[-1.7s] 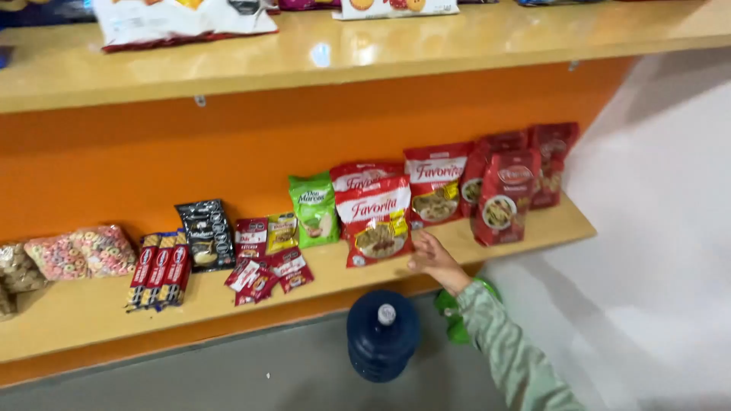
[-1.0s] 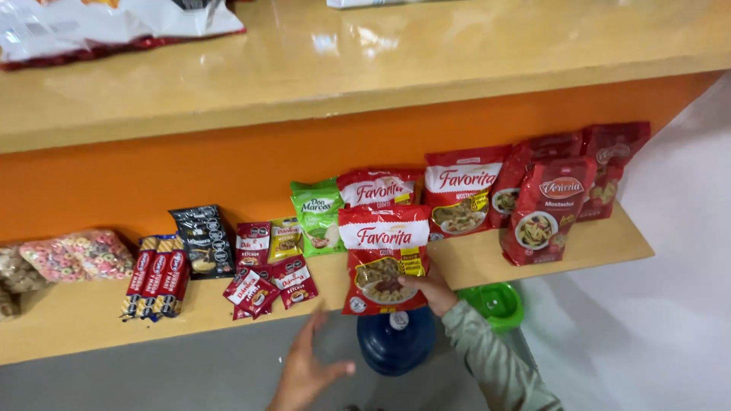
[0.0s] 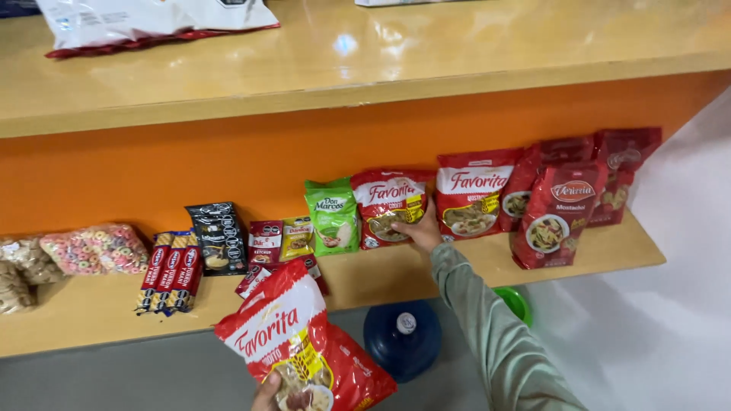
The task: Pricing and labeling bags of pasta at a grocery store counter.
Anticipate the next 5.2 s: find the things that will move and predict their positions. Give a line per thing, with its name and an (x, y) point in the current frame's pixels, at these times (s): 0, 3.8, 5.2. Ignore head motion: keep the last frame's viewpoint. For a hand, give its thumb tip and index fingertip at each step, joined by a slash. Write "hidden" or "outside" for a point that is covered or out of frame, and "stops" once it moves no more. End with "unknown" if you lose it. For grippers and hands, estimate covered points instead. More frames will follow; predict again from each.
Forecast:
red Favorita mostachol pasta bag: (473, 194) outside hidden
right hand: (390, 226)/(428, 194) outside unknown

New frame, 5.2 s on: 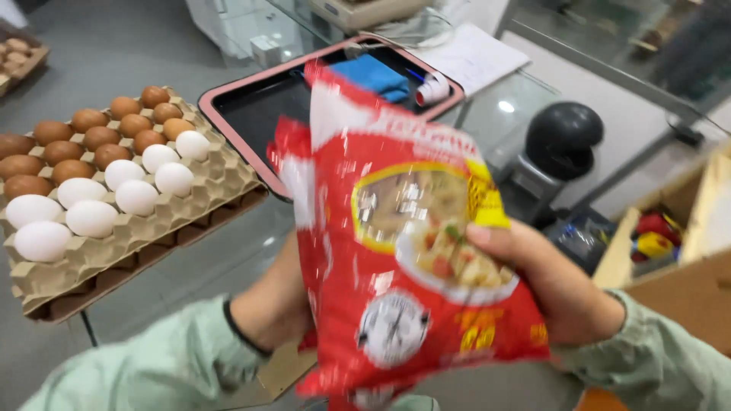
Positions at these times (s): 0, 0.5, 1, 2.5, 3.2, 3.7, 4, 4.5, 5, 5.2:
red Favorita codito pasta bag: (286, 146) (227, 19) (261, 92) (253, 107) stops
red Favorita codito pasta bag: (299, 200) (318, 118) (318, 118) (294, 82) stops
red Favorita mostachol pasta bag: (417, 240) (350, 9) (328, 46) (361, 55) stops
white price label roll: (432, 90) (432, 90) (432, 90) (432, 90) (422, 93) (406, 101) (379, 121) (357, 125) (374, 117) (374, 120)
left hand: (305, 309)/(294, 285) (287, 129)/(263, 116) (270, 74)/(241, 68) (273, 59)/(238, 22) (394, 93)/(391, 71) (391, 106)/(385, 106) (387, 106)/(363, 98) (366, 106)/(353, 102) (311, 140)/(325, 126) (299, 158)/(317, 136)
right hand: (470, 236)/(425, 236) outside/(359, 17) (350, 39)/(340, 31) (379, 51)/(375, 28) (426, 95)/(412, 80) (414, 98)/(406, 80) (399, 113)/(383, 85) (370, 122)/(358, 109) (387, 111)/(375, 98) (386, 111)/(375, 96)

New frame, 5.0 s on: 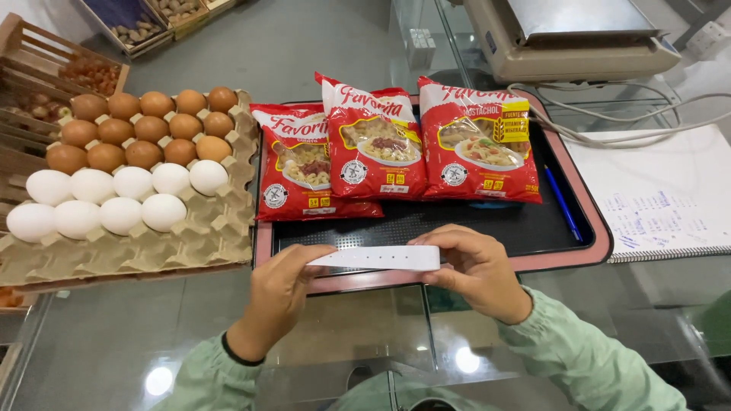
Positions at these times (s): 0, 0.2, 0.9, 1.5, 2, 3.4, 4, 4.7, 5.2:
white price label roll: (418, 258) (417, 261) (423, 301) (426, 317) (387, 290) (387, 292) (378, 327) (412, 323) (356, 316)
blue ballpoint pen: (562, 203) (562, 203) (562, 203) (562, 203) (562, 203) (562, 203) (562, 203) (551, 178) (555, 178)
left hand: (306, 261)/(330, 253) (285, 270)/(315, 259) (342, 327)/(347, 250) (426, 316)/(449, 307) (397, 320)/(397, 262) (415, 281)/(415, 295) (413, 331)/(393, 329) (411, 328)/(428, 319) (363, 334)/(371, 305)
right hand: (423, 279)/(420, 249) (423, 277)/(420, 247) (441, 305)/(419, 277) (414, 301)/(405, 302) (435, 305)/(429, 292) (428, 285)/(428, 285) (617, 211)/(611, 218) (553, 203)/(567, 198) (555, 206)/(570, 196)

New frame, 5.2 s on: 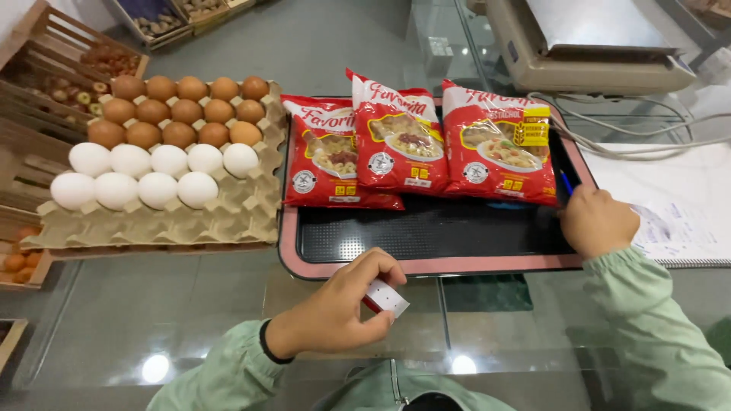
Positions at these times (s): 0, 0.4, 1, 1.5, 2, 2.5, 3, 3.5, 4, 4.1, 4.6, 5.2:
white price label roll: (382, 298) (357, 267) (378, 261) (358, 296) (380, 300) (346, 290) (354, 297) stops
blue ballpoint pen: (568, 186) (569, 196) (508, 247) (422, 280) (447, 296) (449, 310) (484, 278) (520, 293) (526, 319) (524, 321) (522, 329) (530, 331)
left hand: (388, 315)/(398, 287) (355, 286)/(364, 248) (381, 279)/(389, 246) (355, 309)/(362, 290) (381, 303)/(382, 304) (441, 364)/(450, 345) (467, 371)/(457, 339) (466, 370)/(454, 338) (467, 361)/(447, 333) (466, 362)/(447, 333) (468, 359)/(449, 330) (469, 356)/(450, 330)
right hand: (567, 212)/(582, 203) (582, 222)/(588, 212) (464, 275)/(458, 251) (396, 298)/(401, 308) (441, 314)/(455, 317) (444, 320)/(465, 319) (500, 296)/(472, 269) (498, 307)/(466, 309) (470, 328)/(484, 328) (469, 328)/(483, 329) (469, 338)/(478, 334) (470, 333)/(484, 332)

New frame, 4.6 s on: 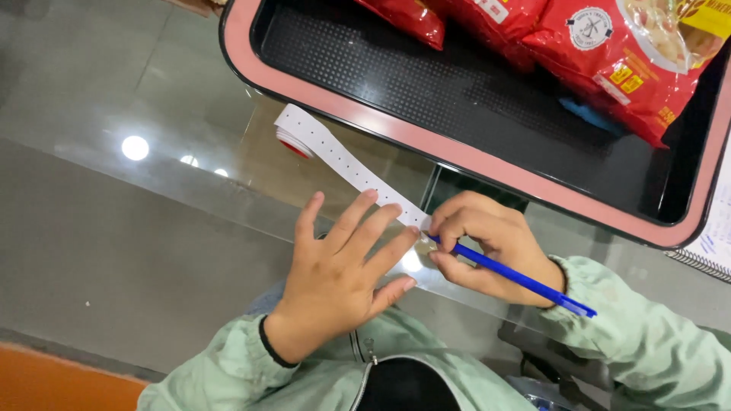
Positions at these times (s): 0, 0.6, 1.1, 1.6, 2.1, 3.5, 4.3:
right hand: (432, 253)/(447, 253) (437, 247)/(456, 253) (435, 248)/(455, 254) (435, 251)/(455, 255) (436, 250)/(456, 254) (440, 243)/(459, 249) (440, 238)/(459, 247)

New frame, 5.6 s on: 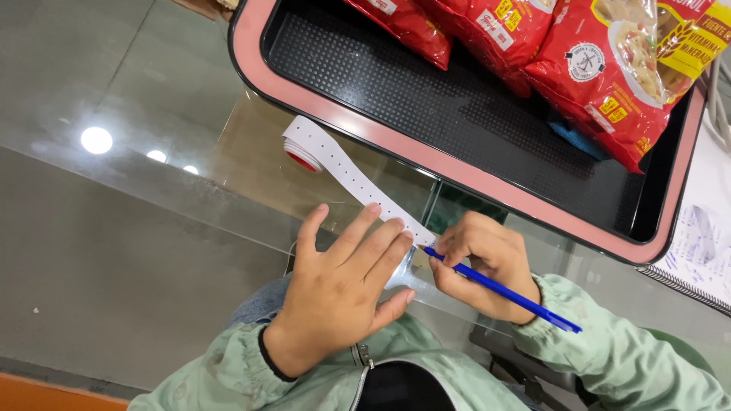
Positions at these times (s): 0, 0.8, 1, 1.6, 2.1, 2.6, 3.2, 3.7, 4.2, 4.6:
blue ballpoint pen: (501, 290) (503, 289) (501, 289) (504, 288) (509, 287) (507, 287) (524, 281) (495, 281) stops
right hand: (431, 258)/(451, 269) (432, 256)/(453, 268) (433, 256)/(454, 266) (435, 253)/(453, 265) (437, 251)/(457, 263) (436, 250)/(457, 263) (445, 244)/(469, 255) (421, 251)/(444, 261) stops

